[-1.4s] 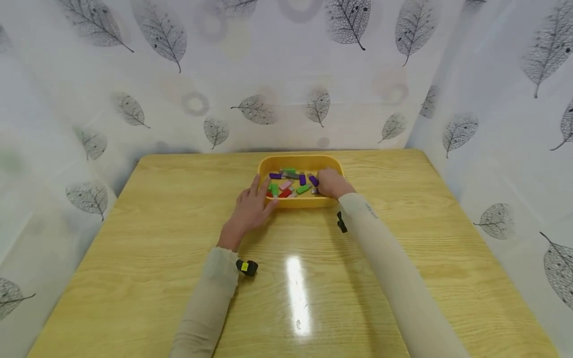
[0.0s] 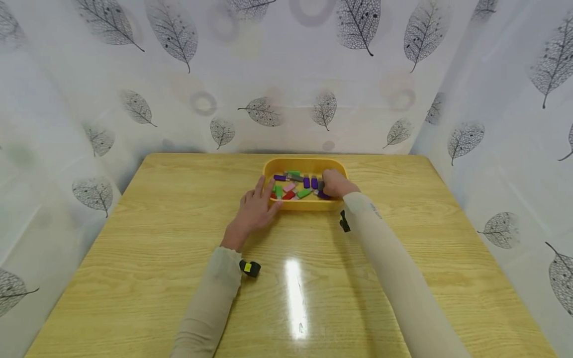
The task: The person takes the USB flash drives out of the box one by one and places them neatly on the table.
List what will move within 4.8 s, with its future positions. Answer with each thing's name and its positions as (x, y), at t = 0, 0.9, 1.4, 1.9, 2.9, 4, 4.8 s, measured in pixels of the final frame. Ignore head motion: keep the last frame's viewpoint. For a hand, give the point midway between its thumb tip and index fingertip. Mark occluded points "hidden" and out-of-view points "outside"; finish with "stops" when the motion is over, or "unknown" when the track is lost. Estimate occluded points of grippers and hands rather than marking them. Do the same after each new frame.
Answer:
purple USB flash drive: hidden hidden hidden (329, 178) (342, 198) (343, 214) (340, 226)
right hand: (326, 189) (324, 191) (324, 192) (327, 185) (338, 203) (339, 218) (340, 231)

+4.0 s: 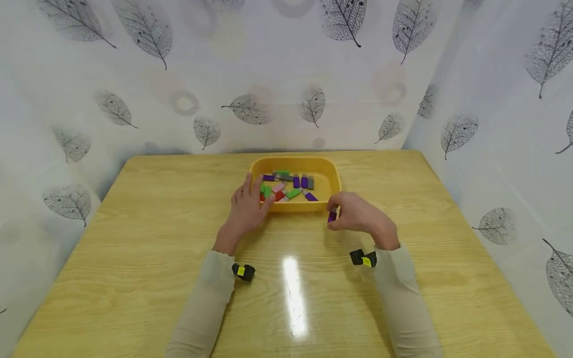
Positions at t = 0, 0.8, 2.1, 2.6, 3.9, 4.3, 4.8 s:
purple USB flash drive: (332, 216) (330, 228) (329, 229) stops
right hand: (328, 219) (330, 233) (326, 234) (326, 234) (323, 220) (322, 212) (322, 211)

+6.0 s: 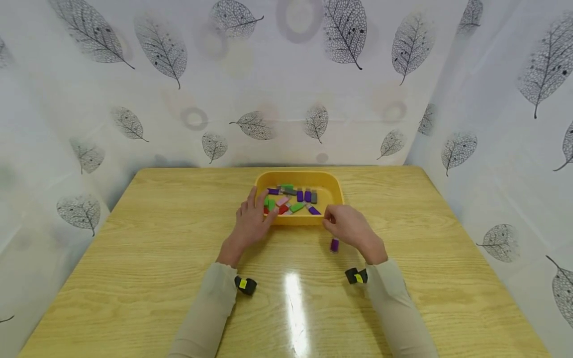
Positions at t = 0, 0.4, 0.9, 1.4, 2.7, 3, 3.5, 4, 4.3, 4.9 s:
right hand: (324, 223) (323, 222) (322, 213) (317, 205) (311, 210) (310, 205) (312, 202) (312, 202) (312, 203) (308, 202)

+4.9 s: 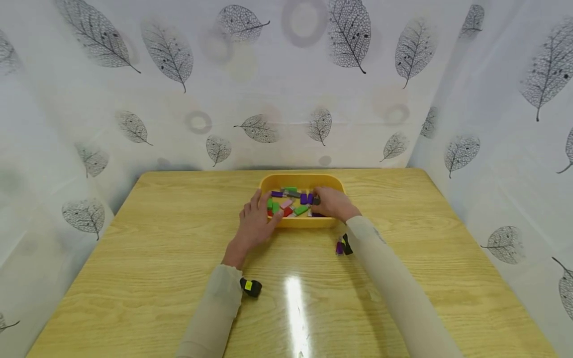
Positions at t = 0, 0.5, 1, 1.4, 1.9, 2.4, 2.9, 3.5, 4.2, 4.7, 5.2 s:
gray USB flash drive: (316, 200) (315, 196) (325, 194) (334, 204) (338, 206) (339, 214) (335, 222) (330, 243) (322, 256) stops
right hand: (312, 204) (310, 199) (320, 195) (330, 205) (334, 209) (335, 217) (332, 224) (326, 248) (319, 263) (321, 261) (323, 259)

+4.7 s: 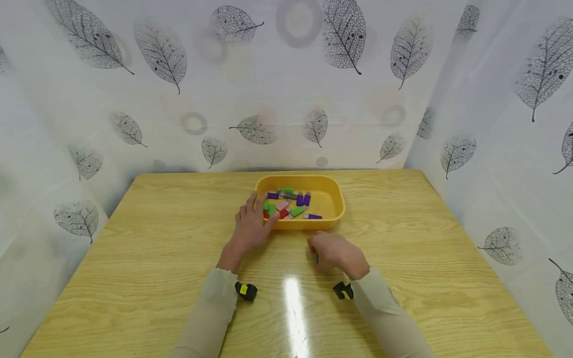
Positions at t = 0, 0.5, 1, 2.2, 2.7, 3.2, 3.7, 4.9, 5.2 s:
right hand: (317, 263) (319, 262) (319, 262) (316, 235) (316, 236) (317, 238) (316, 235) (317, 222) (320, 211)

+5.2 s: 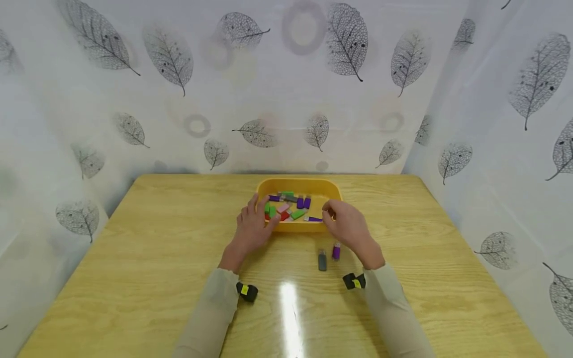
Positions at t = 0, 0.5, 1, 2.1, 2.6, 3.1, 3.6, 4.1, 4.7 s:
right hand: (322, 214) (319, 206) (316, 206) (306, 213) (307, 209) (311, 210) stops

